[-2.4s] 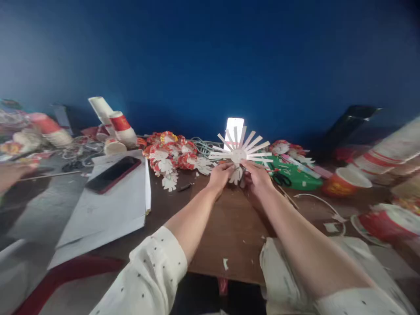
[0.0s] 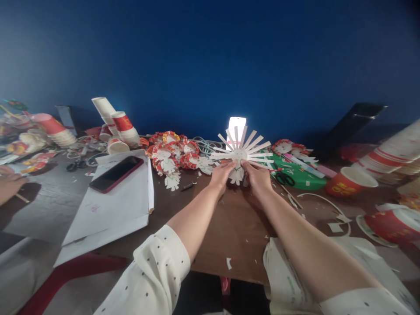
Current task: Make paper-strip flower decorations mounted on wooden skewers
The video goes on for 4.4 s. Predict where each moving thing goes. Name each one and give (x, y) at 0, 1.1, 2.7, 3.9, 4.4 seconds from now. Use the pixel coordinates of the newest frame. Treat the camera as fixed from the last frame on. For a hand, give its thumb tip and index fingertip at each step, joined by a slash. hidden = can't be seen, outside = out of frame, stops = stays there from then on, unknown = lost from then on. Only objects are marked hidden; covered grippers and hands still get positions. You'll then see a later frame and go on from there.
white paper-strip flower cut from a cup: (240, 156) (235, 156) (226, 154) (234, 156) (230, 158)
left hand: (239, 159)/(237, 164) (236, 159)/(233, 164) (229, 157)/(226, 163) (233, 161)/(229, 165) (229, 163)/(225, 167)

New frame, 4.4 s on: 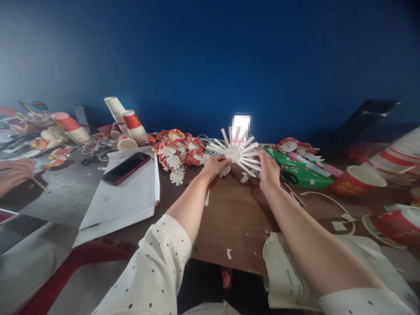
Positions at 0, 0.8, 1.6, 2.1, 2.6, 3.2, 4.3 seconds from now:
left hand: (232, 160)/(228, 164) (232, 159)/(228, 163) (234, 160)/(232, 163) (234, 163)/(232, 161) (234, 161)/(231, 164) (231, 156)/(228, 159) (225, 153)/(223, 155)
right hand: (261, 149)/(256, 158) (260, 148)/(253, 154) (243, 160)/(247, 158) (244, 160)/(245, 159) (242, 161)/(244, 160) (243, 162)/(243, 160) (277, 177)/(281, 177)

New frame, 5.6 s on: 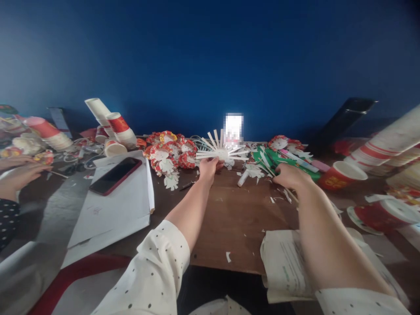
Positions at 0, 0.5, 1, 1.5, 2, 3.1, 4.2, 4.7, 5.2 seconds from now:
white paper-strip flower cut from a cup: (222, 154) (221, 151) (235, 152) (246, 150) (247, 162) (243, 160) (241, 162) (250, 165) (249, 162)
wooden skewer: hidden (250, 148) (240, 168) (249, 171) (250, 181) (238, 176) (238, 178) (250, 198) (255, 202)

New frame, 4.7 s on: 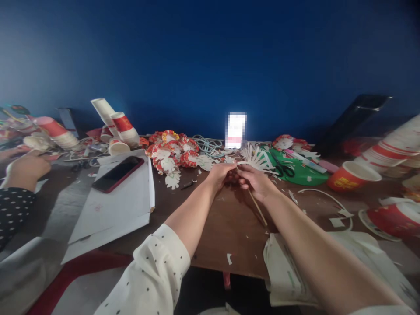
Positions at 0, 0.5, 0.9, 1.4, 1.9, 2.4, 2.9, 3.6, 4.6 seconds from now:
wooden skewer: (253, 198) (258, 203) (260, 201) stops
right hand: (234, 171)/(234, 170) (236, 170)/(234, 164) (238, 169)/(234, 165) (241, 168)/(238, 164) stops

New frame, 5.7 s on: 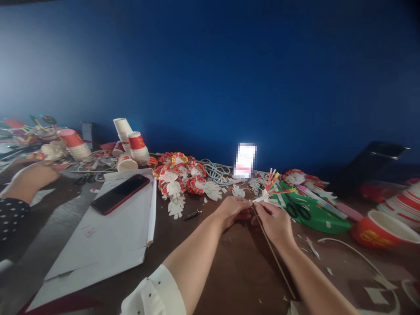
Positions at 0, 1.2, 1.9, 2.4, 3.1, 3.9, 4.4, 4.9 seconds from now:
left hand: (258, 202)/(251, 206) (255, 203)/(251, 206) (249, 203)/(247, 204) stops
right hand: (255, 202)/(251, 207) (254, 204)/(252, 210) (249, 207)/(245, 205) (249, 208)/(245, 203) (250, 207)/(247, 202) (250, 207)/(246, 201) stops

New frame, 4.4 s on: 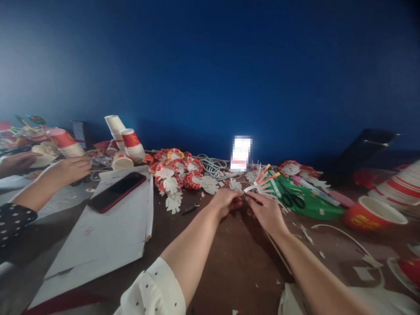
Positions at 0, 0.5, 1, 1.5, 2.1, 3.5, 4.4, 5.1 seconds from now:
right hand: (246, 197)/(242, 192) (249, 198)/(243, 194) (249, 197)/(244, 193) (249, 198)/(245, 191) (250, 192)/(250, 201) (250, 194)/(250, 202) (243, 199)/(243, 195) (249, 197)/(245, 193)

